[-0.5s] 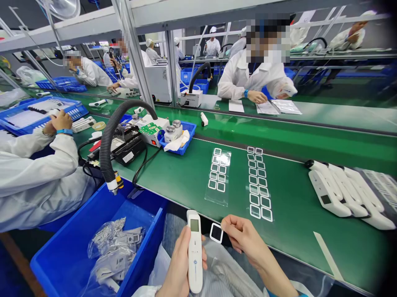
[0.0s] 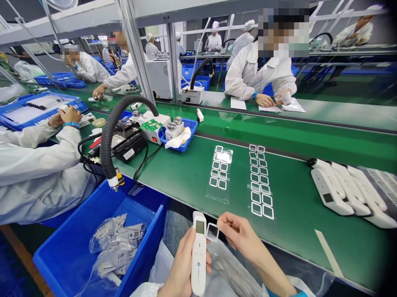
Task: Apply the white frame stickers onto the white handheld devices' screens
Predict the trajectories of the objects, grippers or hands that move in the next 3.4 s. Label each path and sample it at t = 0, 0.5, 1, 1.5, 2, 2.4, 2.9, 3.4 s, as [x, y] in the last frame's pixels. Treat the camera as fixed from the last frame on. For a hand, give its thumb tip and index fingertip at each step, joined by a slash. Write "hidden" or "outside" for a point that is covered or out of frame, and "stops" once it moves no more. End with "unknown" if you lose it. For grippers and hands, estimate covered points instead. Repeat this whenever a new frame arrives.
white handheld thermometer: [198, 254] [202, 254] [211, 247] [221, 240] [248, 179] [290, 124] [279, 122] [271, 118]
white frame sticker: [213, 232] [204, 229] [211, 233] [219, 237] [255, 191] hidden hidden hidden
right hand: [214, 219]/[221, 230] [209, 218]/[211, 231] [217, 227]/[208, 218] [223, 222]/[216, 222] [256, 199]/[252, 196] [288, 132]/[291, 137] [275, 130]/[274, 133] [228, 147]/[225, 150]

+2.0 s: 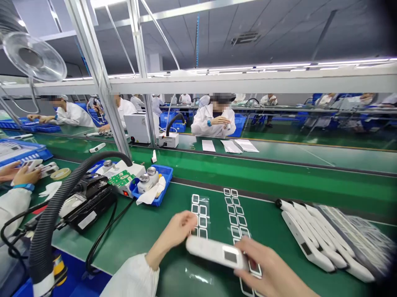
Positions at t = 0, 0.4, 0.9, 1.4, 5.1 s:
white handheld thermometer: [216, 252] [247, 168] [239, 166] [230, 165] hidden
short clear sheet of frame stickers: [199, 224] [199, 224] [199, 224] [198, 230] [190, 235]
left hand: [202, 235]/[203, 236] [193, 190]/[193, 191] [194, 193]/[195, 191] [195, 195]/[194, 195] outside
right hand: [234, 271]/[230, 265] [248, 174]/[252, 178] [238, 172]/[239, 174] [201, 194]/[199, 197] unknown

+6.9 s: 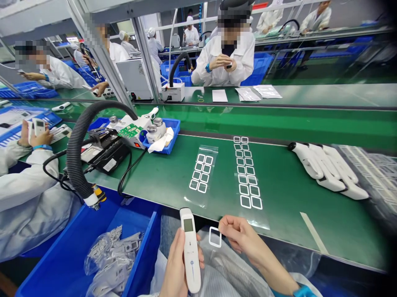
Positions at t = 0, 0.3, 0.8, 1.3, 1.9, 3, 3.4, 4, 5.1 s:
white handheld thermometer: [190, 251] [193, 252] [196, 256] [193, 254] [199, 255] [267, 121] [278, 114] hidden hidden
white frame sticker: [215, 237] [210, 236] [196, 231] [194, 229] [201, 234] hidden hidden hidden hidden
short clear sheet of frame stickers: [201, 175] [201, 175] [201, 175] [201, 175] [201, 175] [201, 175] [201, 175] [208, 171] [205, 173]
left hand: [184, 227]/[198, 237] [186, 229]/[200, 238] [191, 231]/[204, 243] [190, 229]/[202, 242] [207, 238]/[208, 247] [200, 152]/[198, 157] [204, 154]/[199, 162] [201, 144]/[202, 150] [204, 146]/[205, 152]
right hand: [216, 224]/[223, 232] [211, 223]/[220, 233] [199, 219]/[203, 231] [209, 230]/[199, 224] [200, 218]/[197, 221] [268, 128]/[270, 132] [275, 120]/[280, 117] [210, 154]/[216, 164] [215, 153]/[216, 139]

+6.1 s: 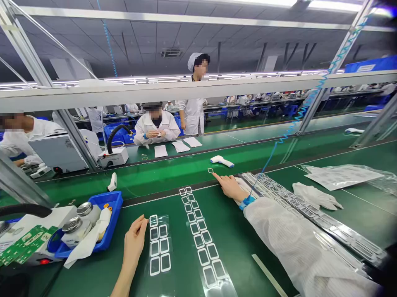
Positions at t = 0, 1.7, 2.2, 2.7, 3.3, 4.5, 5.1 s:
white frame sticker: [211, 171] hidden outside outside outside outside outside
right hand: [225, 185]/[213, 173] outside outside outside outside outside outside

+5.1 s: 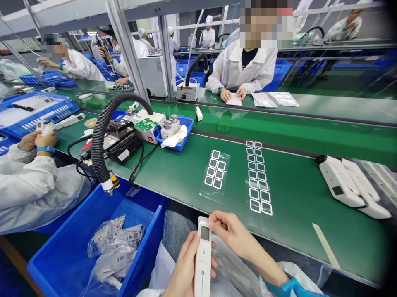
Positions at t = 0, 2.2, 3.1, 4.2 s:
white handheld thermometer: [203, 258] [265, 179] [284, 113] [268, 110]
white frame sticker: [205, 233] [244, 194] hidden hidden
right hand: [207, 220]/[211, 231] [249, 198]/[248, 193] [272, 131]/[271, 131] [245, 154]/[241, 156]

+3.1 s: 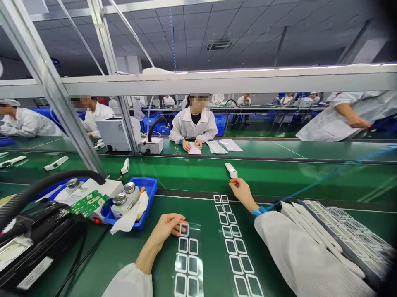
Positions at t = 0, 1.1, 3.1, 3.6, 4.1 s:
white handheld thermometer: [231, 171] [218, 173] hidden hidden hidden
white frame sticker: [184, 229] hidden hidden outside outside
short clear sheet of frame stickers: [189, 264] [189, 266] hidden hidden [185, 273]
right hand: [229, 183]/[229, 183] [212, 226]/[209, 227] unknown

